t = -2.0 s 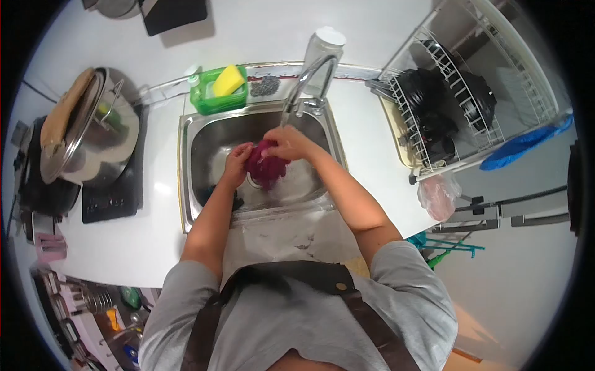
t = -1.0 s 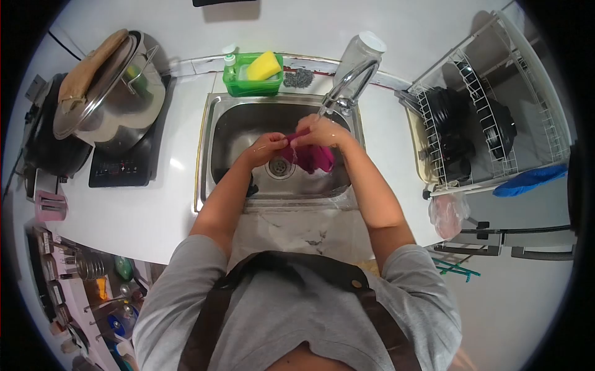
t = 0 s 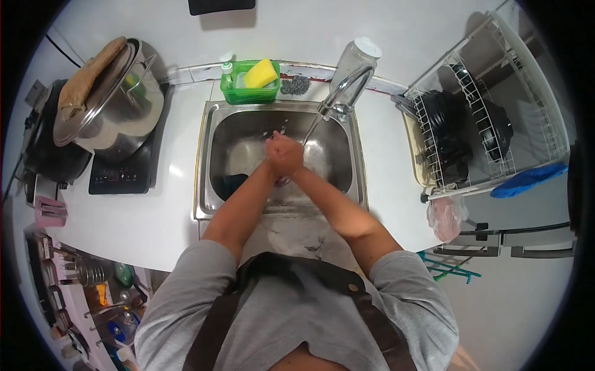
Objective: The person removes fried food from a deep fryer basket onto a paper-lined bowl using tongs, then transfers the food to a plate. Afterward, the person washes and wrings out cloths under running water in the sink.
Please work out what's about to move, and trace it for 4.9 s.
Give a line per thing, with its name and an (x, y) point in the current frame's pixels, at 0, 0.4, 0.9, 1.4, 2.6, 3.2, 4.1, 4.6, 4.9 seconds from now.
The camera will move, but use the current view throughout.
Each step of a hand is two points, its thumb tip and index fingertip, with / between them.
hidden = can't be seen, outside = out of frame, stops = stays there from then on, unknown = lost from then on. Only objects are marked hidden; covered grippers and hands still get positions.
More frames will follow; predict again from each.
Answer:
magenta cloth: (281, 178) (283, 147) (288, 184) (285, 176) (283, 171) (285, 144) (308, 143) (293, 160) (290, 156)
left hand: (285, 131)/(294, 134) (254, 123)/(265, 125) (279, 131)/(286, 136) (283, 127)/(291, 133) (294, 125)/(302, 133) (274, 114)/(277, 121) (278, 133)/(297, 130) (288, 139)/(299, 142) (284, 137)/(294, 139)
right hand: (273, 139)/(276, 139) (304, 150)/(303, 147) (277, 132)/(281, 135) (288, 125)/(291, 132) (273, 145)/(284, 114) (274, 151)/(273, 138) (277, 146)/(283, 148) (286, 140)/(287, 147) (282, 133)/(283, 127)

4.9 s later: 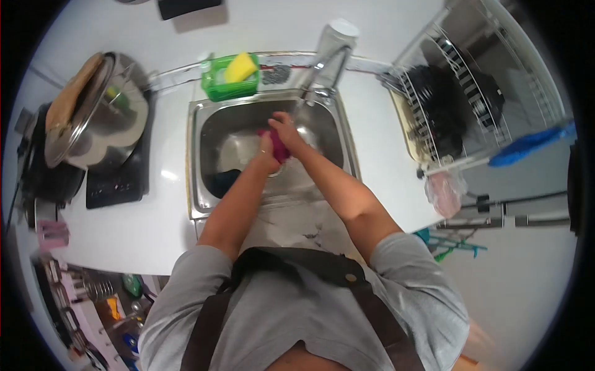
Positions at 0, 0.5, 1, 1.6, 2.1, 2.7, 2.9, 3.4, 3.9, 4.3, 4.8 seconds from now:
magenta cloth: (278, 146) (268, 128) (274, 142) (284, 151) (284, 159) (285, 136) (272, 133) (269, 139) (285, 159) (293, 155) (291, 155)
left hand: (270, 127)/(280, 129) (266, 122)/(276, 124) (264, 128)/(278, 127) (274, 132)/(286, 134) (289, 137)/(288, 135) (290, 112)/(288, 111) (246, 104)/(249, 108) (252, 128)/(274, 124) (280, 131)/(291, 132) (278, 133)/(287, 144) (308, 141)/(304, 128)
right hand: (267, 123)/(268, 117) (270, 127)/(272, 124) (268, 134)/(267, 131) (273, 131)/(278, 137) (277, 127)/(275, 130) (273, 149)/(272, 135) (284, 152)/(283, 143) (256, 128)/(264, 125) (278, 131)/(281, 134) (280, 127)/(288, 128) (297, 100)/(296, 103)

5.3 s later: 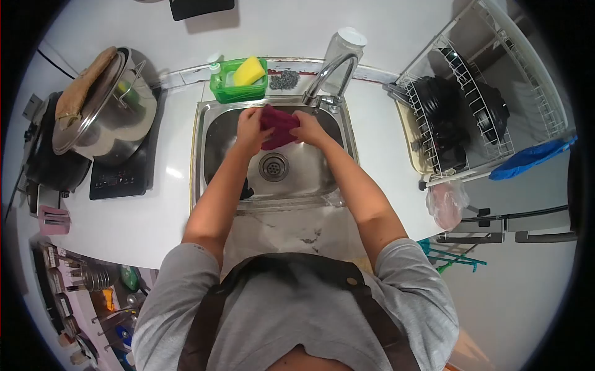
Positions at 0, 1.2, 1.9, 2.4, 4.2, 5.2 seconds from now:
magenta cloth: (278, 127) (278, 137) (274, 124) (279, 129) (267, 134) (264, 152)
left hand: (268, 111)/(268, 110) (258, 117)/(271, 123) (264, 106)/(264, 116) (253, 105)/(259, 111) (268, 136)/(266, 126) (200, 107)/(219, 101)
right hand: (290, 136)/(287, 123) (279, 140)/(280, 133) (275, 130)/(276, 123) (268, 132)/(277, 119) (308, 151)/(313, 144) (327, 149)/(326, 133)

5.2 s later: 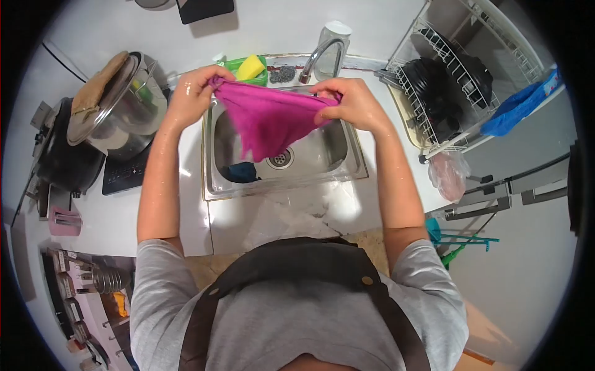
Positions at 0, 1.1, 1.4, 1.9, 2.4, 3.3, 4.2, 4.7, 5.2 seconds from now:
magenta cloth: (270, 116) (290, 139) (335, 145) (383, 153) (401, 170) (397, 165) stops
dark teal cloth: (241, 173) (241, 173) (241, 173) (241, 173) (241, 173) (275, 143) (275, 163) (277, 158) (284, 158)
left hand: (213, 84)/(230, 78) (229, 132)/(230, 119) (266, 119)/(263, 117) (377, 126)/(386, 137) (240, 151)/(237, 149) (289, 123)/(290, 118) (283, 114)/(295, 117) (291, 118)/(298, 124) (275, 120)/(287, 123)
right hand: (323, 109)/(320, 97) (353, 142)/(354, 128) (405, 143)/(403, 136) (400, 145)/(407, 131) (414, 162)/(425, 155) (275, 109)/(277, 114) (276, 120)/(285, 121) (285, 110)/(281, 118) (275, 119)/(277, 126)

